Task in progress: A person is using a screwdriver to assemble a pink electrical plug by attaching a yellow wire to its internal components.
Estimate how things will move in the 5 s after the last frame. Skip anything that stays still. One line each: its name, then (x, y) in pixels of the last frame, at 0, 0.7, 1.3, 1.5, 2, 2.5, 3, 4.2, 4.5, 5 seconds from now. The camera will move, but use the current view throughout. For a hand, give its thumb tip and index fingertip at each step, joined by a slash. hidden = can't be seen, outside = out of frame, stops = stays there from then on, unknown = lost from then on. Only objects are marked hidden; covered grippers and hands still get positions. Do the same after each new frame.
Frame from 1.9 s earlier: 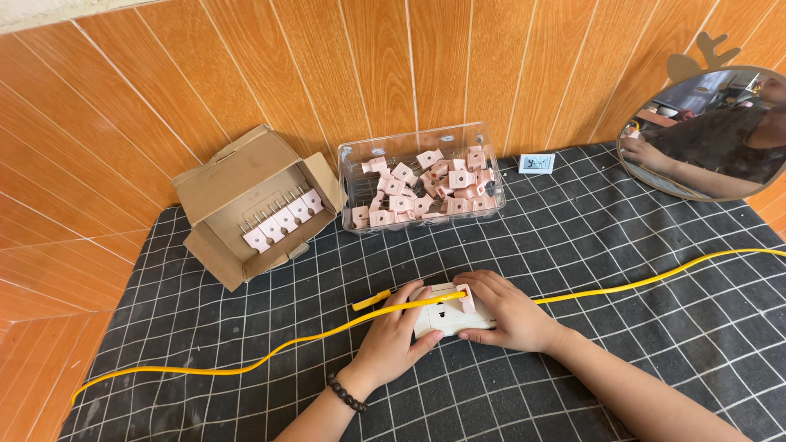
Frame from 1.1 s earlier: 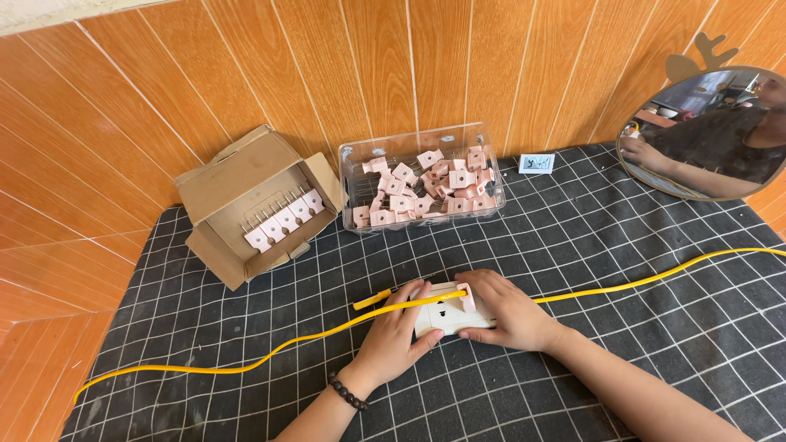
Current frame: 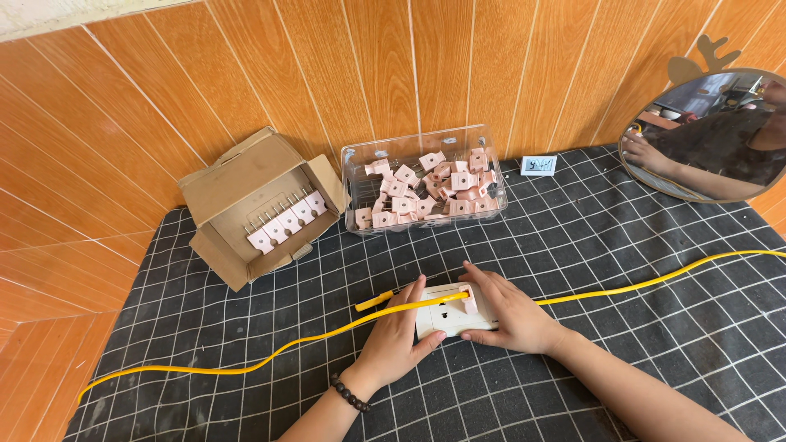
white power strip: (454, 312) (454, 312) (454, 312) (454, 312) (454, 309) (457, 312) (464, 313) (556, 242) stops
yellow wire: (255, 367) (255, 367) (255, 367) (255, 367) (255, 367) (258, 373) (250, 392) (256, 354) (261, 357) (270, 354)
pink plug housing: (469, 298) (469, 298) (469, 298) (469, 298) (469, 298) (465, 312) (450, 329) (452, 306) (463, 315) (480, 292)
left hand: (444, 333)/(424, 278) (443, 333)/(434, 293) (443, 333)/(434, 293) (444, 333)/(427, 280) (444, 333)/(429, 280) (450, 339)/(442, 293) (445, 343)/(445, 321) (416, 316)/(445, 304) (437, 330)/(457, 308) (454, 358)/(469, 347)
right hand: (462, 340)/(465, 265) (460, 338)/(456, 286) (461, 338)/(455, 285) (463, 340)/(461, 271) (462, 337)/(459, 275) (458, 348)/(464, 277) (456, 348)/(465, 285) (477, 307)/(464, 306) (471, 317)/(470, 310) (490, 292)/(477, 284)

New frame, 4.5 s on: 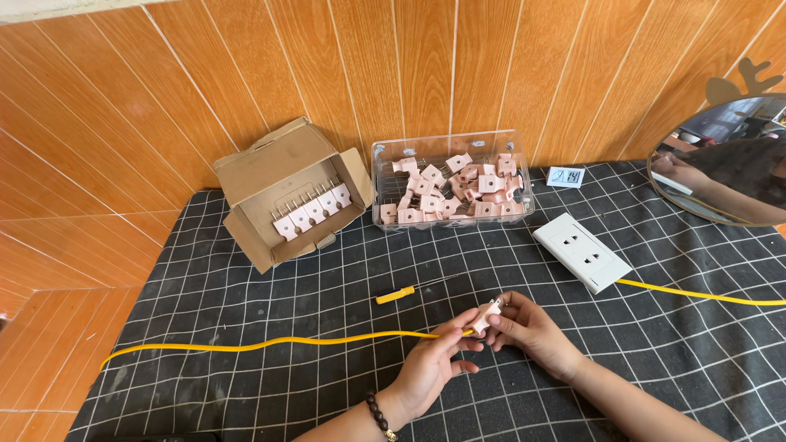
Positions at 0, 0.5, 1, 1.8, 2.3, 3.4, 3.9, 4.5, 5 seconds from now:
yellow wire: (285, 340) (294, 338) (302, 344) (304, 352) (305, 350) (302, 342) stops
yellow-handled screwdriver: (398, 295) (398, 295) (406, 292) (438, 315) (438, 314) (441, 311) (444, 311) (439, 317) (431, 310)
pink plug housing: (485, 317) (503, 295) (505, 295) (513, 291) (514, 288) (509, 287) (506, 290) (508, 296) (502, 306)
left hand: (460, 329)/(479, 310) (478, 357)/(491, 348) (404, 300)/(413, 283) (446, 323)/(451, 305) (446, 323)/(450, 307) (445, 317)/(448, 301) (444, 316)/(449, 302) (437, 319)/(447, 306) (428, 310)/(441, 306)
right hand: (491, 320)/(490, 313) (513, 296)/(499, 288) (516, 292)/(497, 273) (523, 282)/(499, 268) (525, 284)/(503, 271) (524, 285)/(500, 271) (518, 294)/(497, 275) (514, 311)/(505, 278) (506, 322)/(498, 288)

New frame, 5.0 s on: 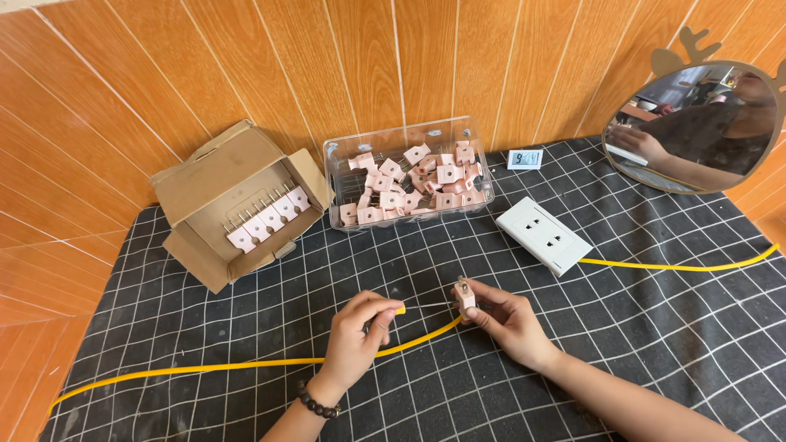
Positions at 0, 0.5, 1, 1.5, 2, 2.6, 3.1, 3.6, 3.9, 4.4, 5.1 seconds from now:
right hand: (470, 315)/(461, 280) (471, 308)/(460, 280) (466, 308)/(460, 276) (467, 304)/(460, 273) (465, 307)/(456, 278) (468, 306)/(460, 277) (465, 307)/(458, 281) (462, 300)/(460, 275) (459, 306)/(458, 278) (464, 305)/(459, 279) (464, 301)/(466, 280)

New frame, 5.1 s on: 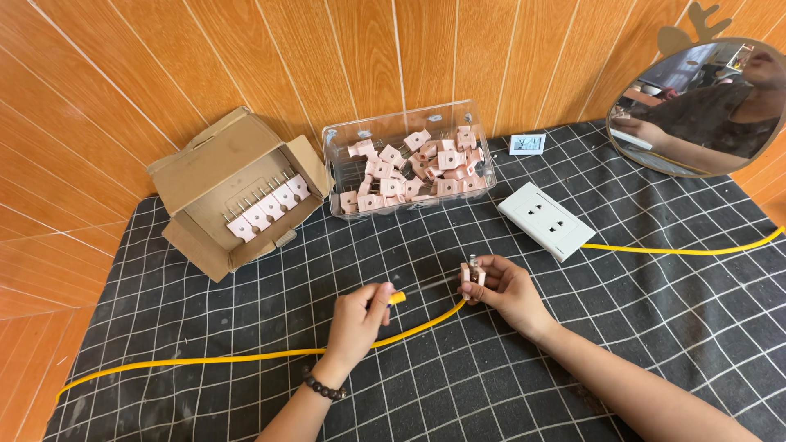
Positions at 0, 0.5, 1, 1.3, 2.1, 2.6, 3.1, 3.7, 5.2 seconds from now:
yellow wire: (260, 357) (259, 360) (254, 367) (254, 374) (255, 370) (256, 367) (256, 373) (256, 375) (256, 357)
yellow-handled screwdriver: (393, 300) (388, 290) (413, 324) (421, 331) (429, 329) (416, 317) (417, 337) (423, 337) (392, 305)
pink plug housing: (476, 277) (485, 270) (495, 255) (488, 260) (480, 258) (480, 258) (480, 258) (502, 230) (502, 227)
pink plug casing half: (465, 276) (446, 280) (446, 288) (446, 288) (446, 288) (446, 288) (446, 287) hidden (494, 244)
left hand: (389, 289)/(400, 301) (383, 281)/(390, 280) (415, 332)/(415, 321) (423, 336)/(421, 326) (426, 334)/(427, 323) (418, 319)/(418, 310) (417, 337)/(417, 331) (423, 337)/(424, 332) (399, 309)/(402, 296)
right hand: (466, 289)/(469, 268) (465, 280)/(472, 255) (481, 274)/(496, 224) (482, 281)/(485, 231) (451, 306)/(454, 296) (464, 285)/(453, 276) (447, 334)/(435, 320) (471, 288)/(463, 256) (476, 277)/(466, 273)

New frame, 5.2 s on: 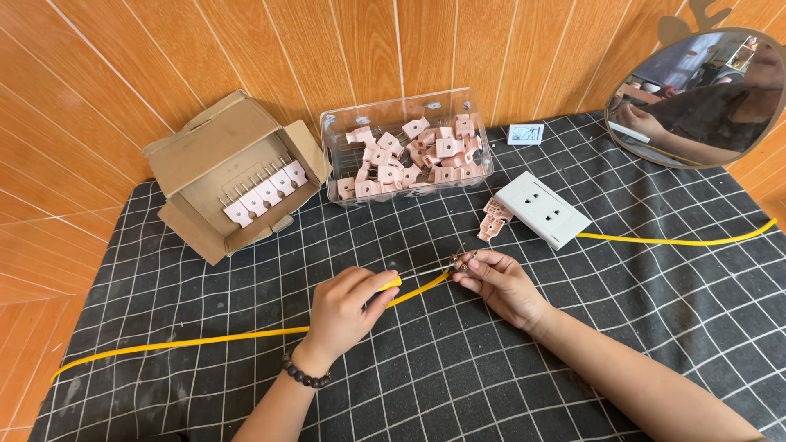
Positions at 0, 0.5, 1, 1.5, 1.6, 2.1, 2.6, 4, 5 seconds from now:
yellow-handled screwdriver: (388, 284) (388, 280) (391, 285) (389, 288) (389, 289) (412, 316) (416, 321) (388, 292) (390, 285)
metal plug prong: hidden hidden hidden hidden hidden (457, 267) (428, 278) stops
metal plug prong: hidden hidden hidden hidden hidden (467, 258) (459, 274) (461, 272) (465, 265)
left hand: (395, 288)/(398, 275) (391, 288)/(404, 280) (395, 291)/(401, 278) (386, 280)/(388, 282) (406, 293)/(397, 284) (413, 316)/(417, 307) (416, 322)/(420, 312) (395, 293)/(400, 284) (398, 289)/(399, 280)
right hand: (471, 260)/(462, 257) (464, 269)/(457, 265) (463, 271)/(455, 267) (460, 268)/(454, 266) (459, 268)/(453, 264) (468, 259)/(464, 257) (460, 272)/(450, 265) (462, 273)/(458, 271) (467, 264)/(460, 263)

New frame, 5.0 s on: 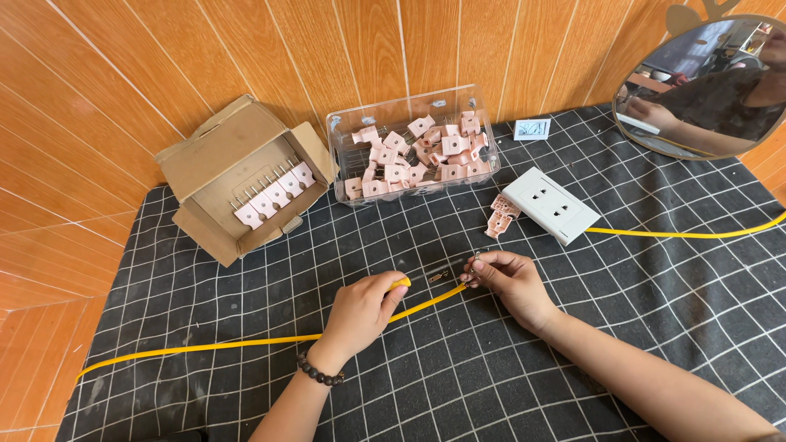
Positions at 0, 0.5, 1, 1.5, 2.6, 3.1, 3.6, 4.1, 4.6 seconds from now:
yellow wire: (273, 341) (273, 340) (264, 326) (253, 329) stops
yellow-handled screwdriver: (398, 284) (417, 311) (398, 294) (430, 324) (435, 335) (431, 330) (417, 319) (422, 315) (428, 318)
pink plug housing: (506, 206) (506, 206) (506, 206) (506, 206) (464, 238) (498, 249) (482, 272) (460, 311) (456, 312)
pink plug casing half: (497, 223) (497, 223) (497, 223) (497, 223) (467, 265) stops
metal plug prong: (472, 263) (474, 271) (471, 276) (448, 295) (452, 325) (449, 321) (439, 309) stops
left hand: (405, 287)/(406, 279) (419, 315)/(421, 305) (400, 294)/(401, 284) (436, 318)/(443, 303) (432, 327)/(442, 322) (429, 322)/(438, 318) (427, 314)/(430, 304) stops
right hand: (474, 262)/(467, 260) (473, 262)/(466, 271) (469, 269)/(464, 276) (458, 299)/(453, 292) (479, 264)/(458, 242) (485, 254)/(492, 237) (481, 264)/(469, 259) (450, 327)/(438, 305) (445, 329)/(436, 306)

